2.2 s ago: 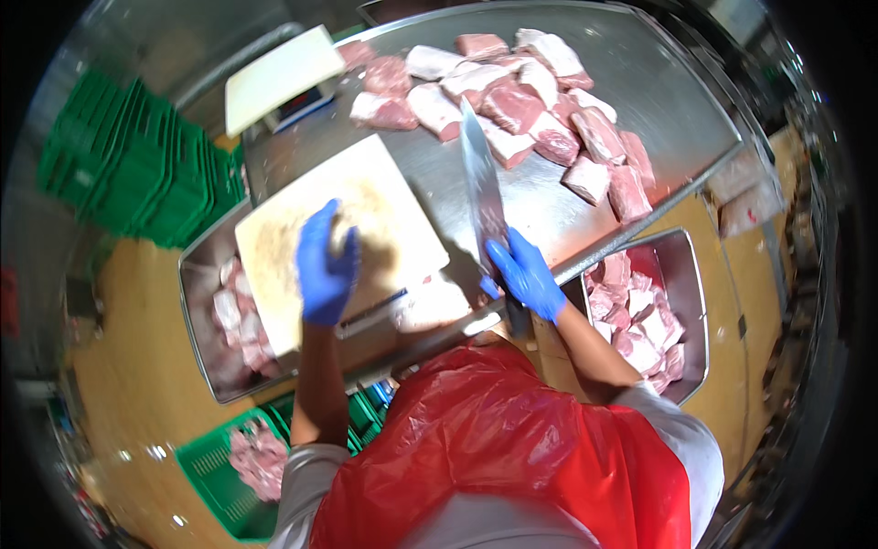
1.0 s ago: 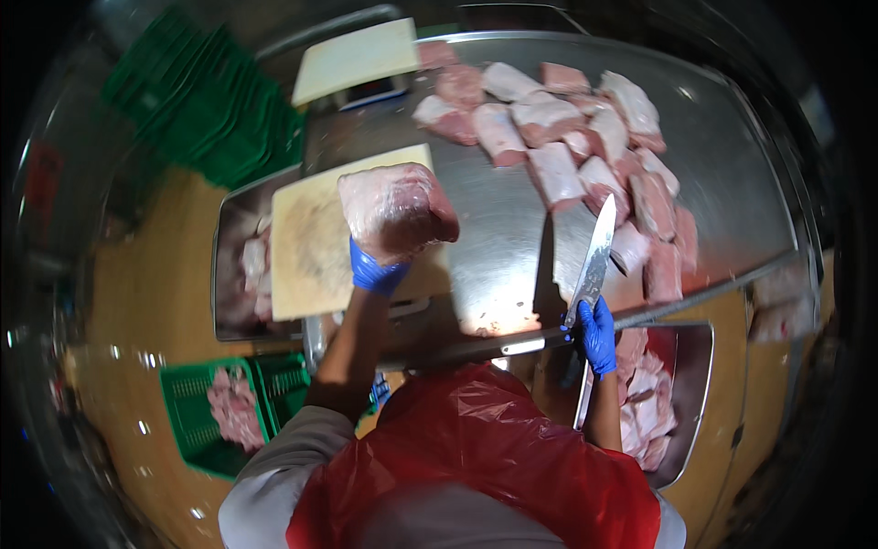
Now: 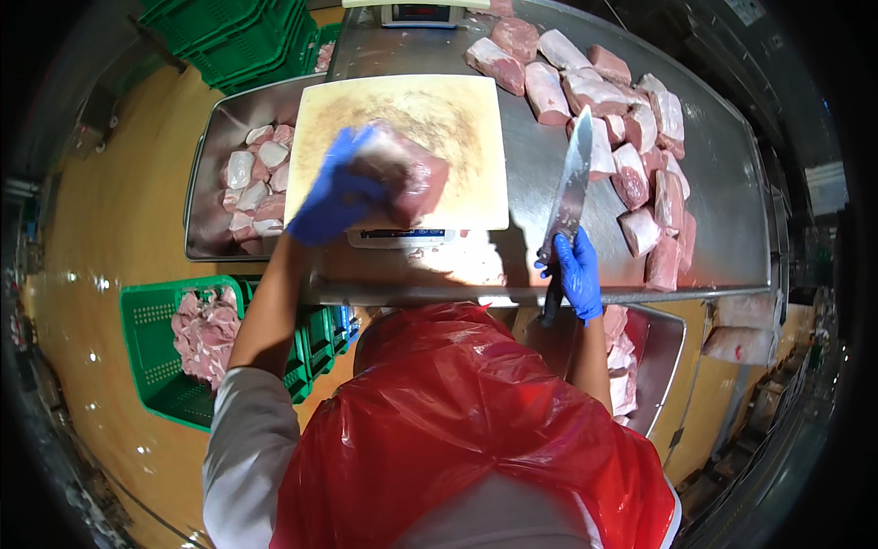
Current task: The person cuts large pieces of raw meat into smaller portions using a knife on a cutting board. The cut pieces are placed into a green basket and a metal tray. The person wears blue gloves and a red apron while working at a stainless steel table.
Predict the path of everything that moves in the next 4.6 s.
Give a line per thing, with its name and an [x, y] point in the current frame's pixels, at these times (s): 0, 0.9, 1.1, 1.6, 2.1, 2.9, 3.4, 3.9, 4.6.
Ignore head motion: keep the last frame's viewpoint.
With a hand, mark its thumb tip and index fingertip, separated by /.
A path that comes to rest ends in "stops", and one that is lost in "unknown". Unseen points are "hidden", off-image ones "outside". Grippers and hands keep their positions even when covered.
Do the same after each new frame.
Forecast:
large knife with black handle: [568, 209] [578, 178] [540, 184] [469, 95] [407, 156] [371, 179] [501, 234] [471, 160] [435, 225]
chunk of raw pork: [401, 174] [405, 169] [395, 168] [390, 147] [384, 154] [380, 157] [380, 157] [390, 149] [394, 145]
thin strip of pork trimming: hidden hidden hidden hidden hidden [355, 202] [193, 278] hidden hidden
left hand: [372, 201]/[382, 187] [364, 148]/[319, 130] [359, 124]/[354, 105] [360, 167]/[361, 159] [368, 191]/[364, 179] [360, 197]/[355, 194] [187, 304]/[189, 300] [404, 184]/[408, 161] [397, 178]/[394, 168]
right hand: [560, 236]/[553, 230] [566, 203]/[558, 203] [533, 209]/[520, 205] [463, 116]/[452, 112] [425, 206]/[434, 201] [415, 212]/[410, 198] [539, 263]/[544, 252] [466, 199]/[471, 195] [448, 264]/[459, 250]

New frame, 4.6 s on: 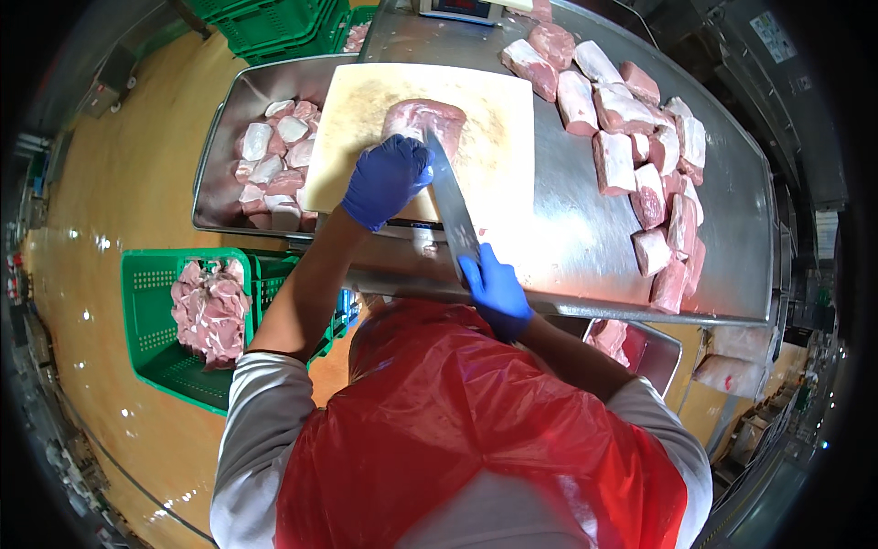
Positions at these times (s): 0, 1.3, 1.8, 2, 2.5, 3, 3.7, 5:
large knife with black handle: [456, 220] [466, 210] [407, 182] [491, 204] [586, 163] [601, 212] [505, 162] [465, 157]
chunk of raw pork: [424, 135] [412, 143] [412, 143] [412, 143] [412, 143] [440, 143] [433, 141] [429, 126]
thin strip of pork trimming: hidden [350, 173] [350, 177] [258, 235] hidden hidden hidden hidden
left hand: [424, 168]/[422, 158] [321, 182]/[315, 175] [326, 178]/[321, 171] [233, 251]/[232, 244] [239, 158]/[231, 137] [454, 171]/[472, 128] [441, 173]/[430, 153] [421, 157]/[413, 156]
right hand: [464, 260]/[475, 248] [499, 251]/[506, 237] [440, 210]/[444, 193] [536, 251]/[536, 234] [575, 204]/[571, 201] [588, 237]/[583, 233] [513, 210]/[520, 202] [496, 204]/[505, 199]

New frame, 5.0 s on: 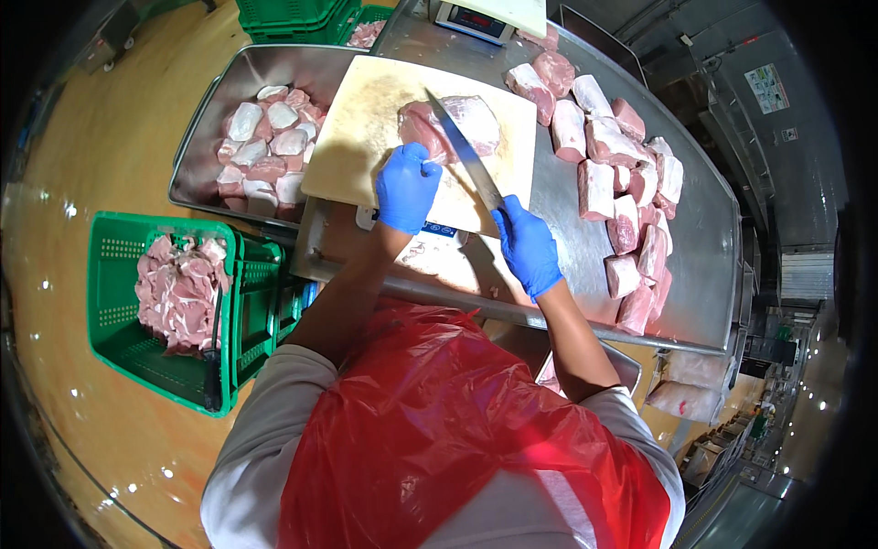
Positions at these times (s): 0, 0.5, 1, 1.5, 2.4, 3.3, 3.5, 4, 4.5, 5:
large knife with black handle: [473, 165] [442, 164] [509, 227] [459, 97] [702, 213] [691, 268] [651, 281] [536, 281] [597, 300] [653, 319]
chunk of raw pork: [450, 129] [447, 130] [447, 130] [412, 118] hidden hidden hidden hidden hidden hidden
honing steel with black handle: [217, 327] [217, 327] [217, 327] [217, 327] [141, 331] [633, 247] [665, 271] [639, 219] [652, 281] [635, 269]
left hand: [430, 158]/[422, 156] [431, 172]/[425, 173] [291, 159]/[289, 165] [184, 234]/[180, 215] [139, 400]/[129, 411] [537, 198]/[515, 204] [575, 200]/[545, 202] [530, 199]/[512, 197] [533, 322]/[528, 312] [528, 315]/[522, 301]
right hand: [497, 213]/[505, 210] [477, 200]/[484, 192] [556, 265]/[556, 255] [457, 98]/[448, 100] [679, 209]/[668, 194] [648, 276]/[642, 275] [623, 286]/[620, 283] [551, 320]/[555, 317] [620, 321]/[638, 305] [637, 323]/[651, 313]

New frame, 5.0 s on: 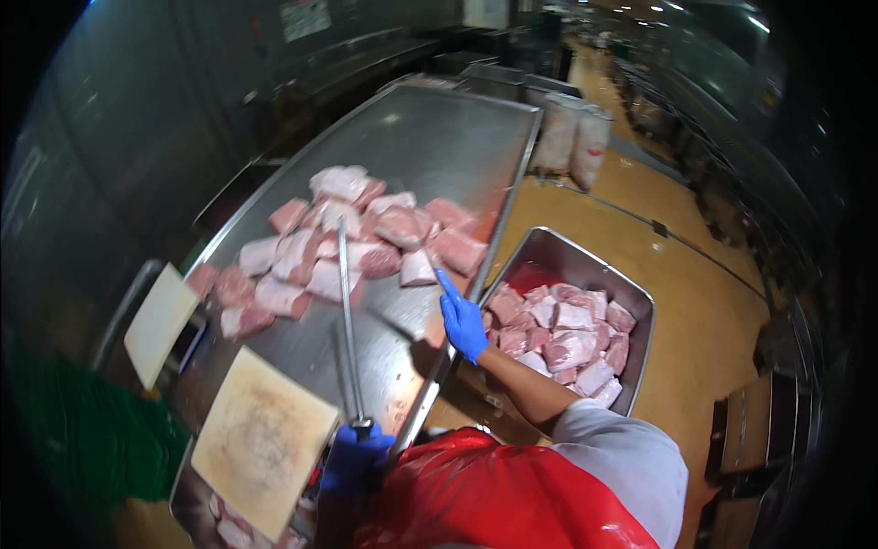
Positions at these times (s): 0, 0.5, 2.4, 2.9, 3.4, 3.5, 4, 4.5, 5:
large knife with black handle: [439, 274] [344, 393] [446, 515] [390, 508] [322, 491] [352, 508] outside [280, 501] outside
honing steel with black handle: [350, 343] [334, 363] outside outside outside outside outside outside outside
left hand: [389, 436]/[372, 441] [392, 440]/[381, 453] outside outside [541, 542]/[532, 543] [533, 536]/[527, 537] outside outside outside
right hand: [438, 297]/[433, 275] [392, 379]/[377, 363] [457, 478]/[457, 470] [407, 496]/[381, 497] [361, 488]/[333, 479] [435, 534]/[406, 542] outside [323, 507]/[296, 497] [473, 547]/[469, 539]

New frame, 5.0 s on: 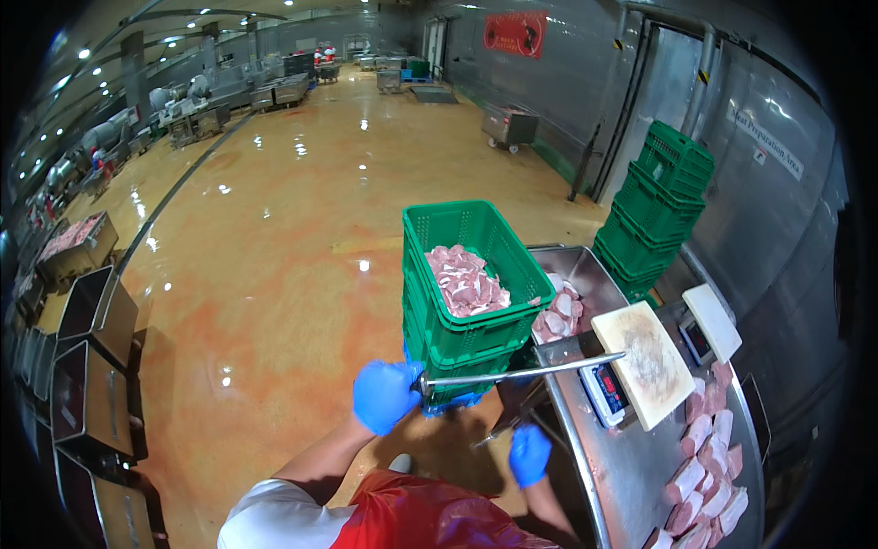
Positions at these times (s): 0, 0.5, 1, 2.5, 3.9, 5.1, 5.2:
large knife with black handle: [502, 430] [499, 441] [503, 452] [711, 378] [604, 315] [555, 448] [570, 464]
honing steel with black handle: [501, 376] [508, 360] [445, 321] [525, 370] [545, 322] [458, 298] [469, 307]
left hand: [414, 385]/[412, 382] [421, 360]/[421, 356] [406, 380]/[399, 385] [449, 374]/[439, 375] [457, 311]/[444, 310] [437, 285]/[433, 279] [470, 292]/[472, 284]
right hand: [520, 430]/[521, 433] [517, 458]/[522, 460] [518, 470]/[523, 467] [665, 377]/[654, 373] [568, 375]/[560, 385] [547, 468]/[545, 476] [555, 484]/[553, 490]

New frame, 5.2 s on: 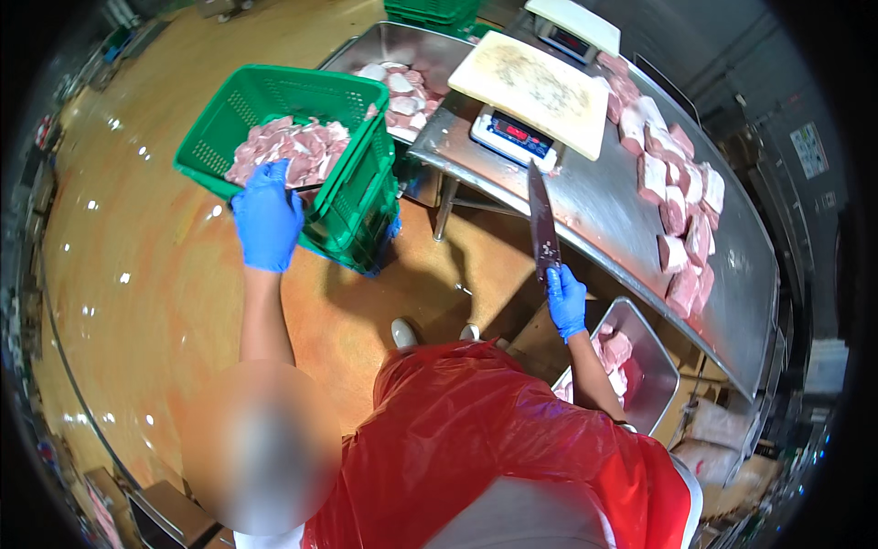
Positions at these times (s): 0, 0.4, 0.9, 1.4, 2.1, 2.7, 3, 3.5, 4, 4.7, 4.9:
large knife with black handle: [546, 240] [591, 275] [676, 252] [664, 340] [690, 256] [655, 129] [533, 79] [564, 133] [531, 97] [664, 113] [665, 99]
pork loin piece with white fat cap: [652, 178] [652, 178] [652, 178] [642, 179] [636, 179] [543, 82] [546, 78] stops
left hand: [291, 181]/[286, 170] [377, 111]/[369, 101] [544, 96]/[545, 83] [653, 184]/[637, 150] [645, 179]/[637, 152] [499, 95]/[501, 87] [520, 90]/[517, 87] [514, 96]/[509, 95] [507, 99]/[501, 98] [520, 79]/[497, 62] [553, 109]/[538, 67]
right hand: [550, 271]/[551, 274] [584, 304]/[578, 310] [666, 258]/[655, 262] [653, 349]/[645, 349] [673, 262]/[670, 263] [628, 148]/[634, 140] [548, 114]/[552, 105] [603, 168]/[595, 151] [556, 127]/[551, 114] [638, 120]/[661, 106] [640, 112]/[654, 103]

